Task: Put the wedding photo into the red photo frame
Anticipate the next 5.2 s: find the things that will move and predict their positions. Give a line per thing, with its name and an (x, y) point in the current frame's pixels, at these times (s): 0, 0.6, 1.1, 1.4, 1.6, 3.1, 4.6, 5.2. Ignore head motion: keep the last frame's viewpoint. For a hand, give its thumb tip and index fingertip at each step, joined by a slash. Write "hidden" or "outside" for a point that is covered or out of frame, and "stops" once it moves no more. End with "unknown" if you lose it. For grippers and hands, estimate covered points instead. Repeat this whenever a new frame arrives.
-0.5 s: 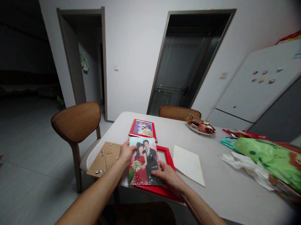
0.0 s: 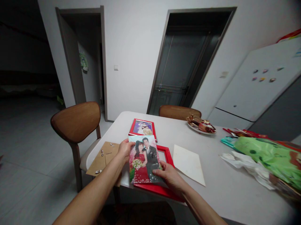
wedding photo of couple in red dress and dark suit: (143, 159) (143, 159) (146, 151) (145, 157) (144, 159) (142, 164) (144, 160) (146, 162)
left hand: (138, 144)/(136, 140) (137, 141)/(136, 137) (141, 157)/(138, 147) (154, 176)/(159, 171) (156, 175)/(160, 172) (157, 155)/(157, 157) (161, 149)/(158, 150) (161, 149)/(158, 150)
right hand: (153, 173)/(150, 165) (154, 171)/(152, 171) (154, 164)/(152, 164) (154, 164)/(154, 165) (154, 165)/(154, 168) (159, 159)/(162, 164) (163, 158)/(163, 158) (166, 156)/(166, 157)

